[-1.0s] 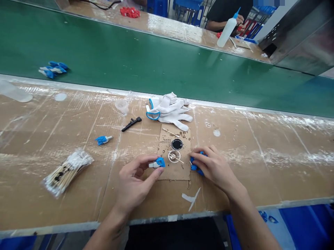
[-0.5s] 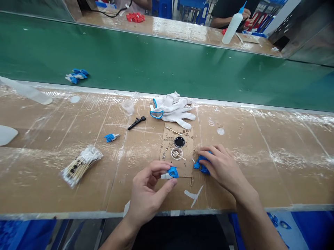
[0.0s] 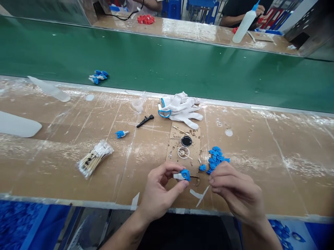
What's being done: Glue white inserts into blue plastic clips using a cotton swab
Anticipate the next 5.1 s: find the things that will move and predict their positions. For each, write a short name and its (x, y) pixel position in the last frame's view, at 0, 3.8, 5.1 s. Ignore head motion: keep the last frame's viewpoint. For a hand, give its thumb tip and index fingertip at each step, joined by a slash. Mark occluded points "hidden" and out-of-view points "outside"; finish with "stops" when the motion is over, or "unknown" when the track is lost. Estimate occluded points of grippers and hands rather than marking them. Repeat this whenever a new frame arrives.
bunch of blue and white clips: hidden (124, 136) (126, 147)
left hand: (187, 181)/(185, 172) (140, 146)/(140, 134) (166, 150)/(164, 142)
right hand: (215, 183)/(210, 186) (226, 165)/(224, 153) (194, 150)/(196, 153)

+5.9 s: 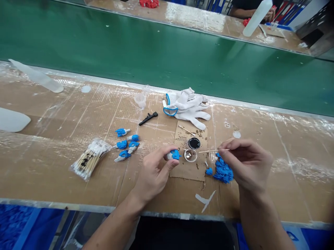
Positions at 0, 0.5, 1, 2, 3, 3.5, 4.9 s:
wooden cotton swab: (208, 151) (197, 160) (193, 162) (193, 158) stops
blue clip with white insert: (174, 155) (180, 164) (180, 165) (179, 163) (197, 189) (208, 204) hidden
small blue plastic cover: (209, 172) (209, 172) (209, 172) (209, 172) (217, 209) (213, 208) hidden
left hand: (180, 158)/(179, 149) (187, 167)/(182, 159) (188, 167)/(184, 160) (183, 166)/(180, 159) (198, 197)/(206, 188) (205, 211)/(223, 210) (151, 144)/(145, 135)
right hand: (219, 149)/(227, 153) (210, 158)/(220, 164) (200, 162)/(205, 166) (222, 175)/(218, 172) (216, 208)/(218, 206) (209, 207)/(209, 193) (244, 189)/(242, 180)

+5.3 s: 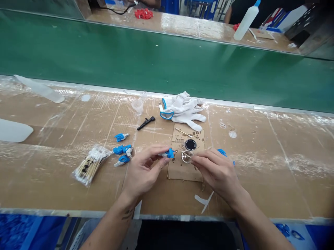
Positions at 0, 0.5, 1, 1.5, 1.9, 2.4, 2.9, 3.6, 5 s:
wooden cotton swab: (189, 157) (187, 156) (193, 159) (189, 161) (201, 160) (191, 161) stops
blue clip with white insert: (169, 153) (172, 156) (178, 162) (177, 162) (177, 162) (175, 162) (175, 161) (195, 190) (207, 205)
small blue plastic cover: hidden hidden hidden hidden hidden hidden hidden (218, 199) (210, 205)
left hand: (169, 159)/(172, 151) (172, 161)/(174, 154) (181, 167)/(177, 162) (181, 167)/(178, 162) (179, 167)/(176, 163) (175, 168)/(172, 163) (175, 166)/(172, 161) (195, 196)/(199, 190) (204, 214)/(214, 215)
right hand: (195, 159)/(191, 162) (193, 157)/(191, 162) (204, 158)/(209, 157) (196, 161)/(198, 163) (211, 161)/(215, 163) (247, 158)/(244, 154) (219, 155)/(220, 158) (211, 201)/(220, 203) (208, 209)/(201, 190)

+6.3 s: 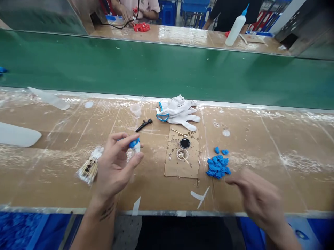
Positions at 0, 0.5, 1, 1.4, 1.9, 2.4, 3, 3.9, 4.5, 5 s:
wooden cotton swab: (184, 158) (180, 153) (178, 153) (188, 152) (178, 156) (176, 158) (183, 156) (185, 157) stops
blue clip with white insert: (136, 144) (156, 148) (162, 152) (169, 158) (169, 160) (170, 161) (167, 160) (187, 172) (191, 198) hidden
small blue plastic cover: hidden hidden hidden hidden hidden hidden hidden (204, 184) (197, 200) hidden
left hand: (142, 150)/(139, 135) (159, 149)/(159, 140) (165, 156)/(163, 148) (174, 162)/(168, 158) (175, 166)/(168, 162) (175, 166)/(168, 163) (172, 165)/(165, 161) (193, 189)/(187, 174) (194, 209)/(182, 190) (120, 140)/(121, 130)

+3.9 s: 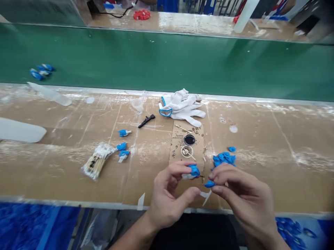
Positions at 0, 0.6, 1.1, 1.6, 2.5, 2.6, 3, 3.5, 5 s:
blue clip with white insert: (192, 172) (197, 200) hidden hidden hidden hidden hidden hidden hidden
blue clip with white insert: (124, 133) (124, 133) (124, 133) (142, 142) (169, 150) (171, 153) (175, 156) (174, 157) (177, 165)
small blue plastic cover: (210, 184) (204, 203) hidden hidden hidden hidden hidden hidden hidden
left hand: (199, 190)/(192, 174) (200, 212)/(187, 192) (122, 137)/(122, 127) (143, 148)/(148, 134) (170, 156)/(169, 151) (170, 158)/(172, 153) (175, 162)/(169, 148) (175, 163)/(167, 147) (183, 171)/(180, 161)
right hand: (211, 182)/(216, 189) (196, 210)/(187, 185) unknown

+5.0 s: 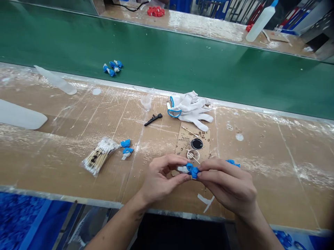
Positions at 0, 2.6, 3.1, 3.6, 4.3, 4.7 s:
bunch of blue and white clips: hidden (149, 67) (119, 123) (130, 140) (125, 143) (125, 143)
left hand: (191, 176)/(190, 165) (153, 73)/(151, 67) (130, 126)/(127, 120) (137, 148)/(141, 147) (160, 160)/(161, 148) (169, 154)/(172, 144)

